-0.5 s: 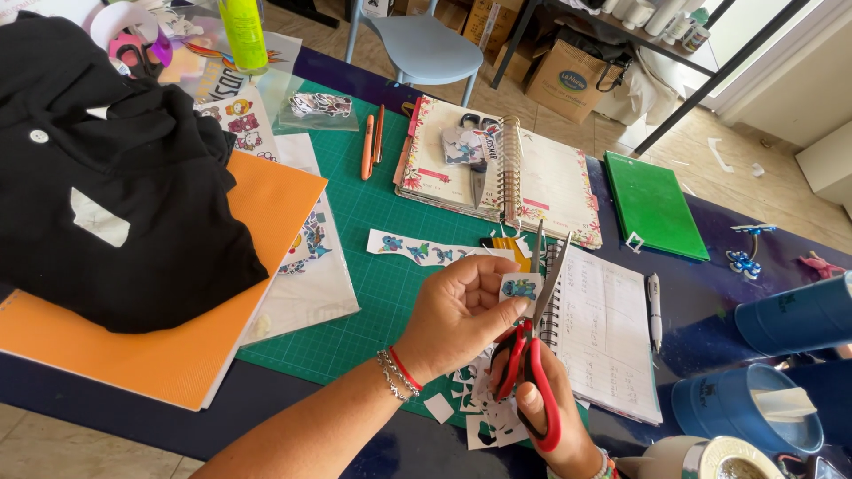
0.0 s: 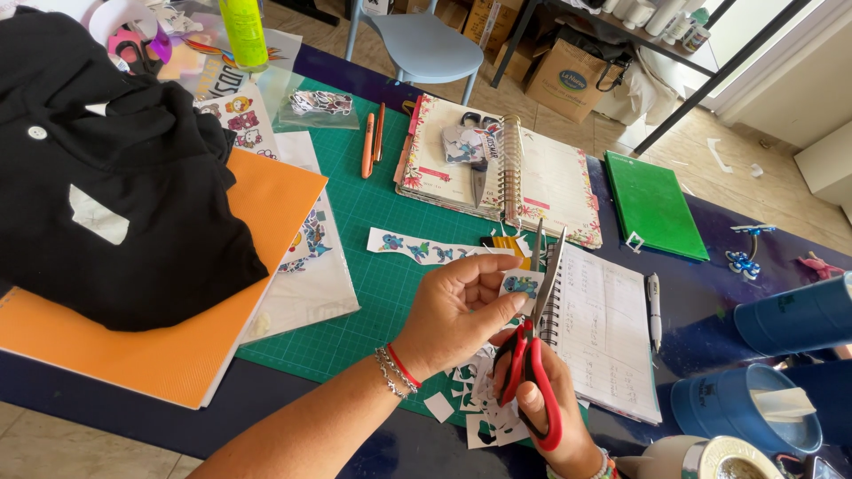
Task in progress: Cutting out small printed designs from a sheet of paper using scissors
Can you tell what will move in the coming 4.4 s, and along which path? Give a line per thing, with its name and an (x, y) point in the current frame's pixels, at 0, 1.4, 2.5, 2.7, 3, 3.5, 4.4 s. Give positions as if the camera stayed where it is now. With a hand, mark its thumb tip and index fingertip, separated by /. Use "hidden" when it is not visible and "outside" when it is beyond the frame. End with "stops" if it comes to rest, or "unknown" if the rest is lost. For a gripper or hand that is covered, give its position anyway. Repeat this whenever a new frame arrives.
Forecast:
left hand: (521, 299)/(525, 265) (529, 309)/(518, 286) (522, 298)/(526, 279) (519, 291)/(525, 273) (508, 279)/(507, 262) (515, 288)/(515, 280) (521, 300)/(520, 280)
right hand: (522, 383)/(490, 341) (526, 385)/(497, 378) (528, 383)/(492, 339) (527, 384)/(494, 337) (514, 386)/(486, 345) (518, 385)/(488, 334) (525, 384)/(491, 350)

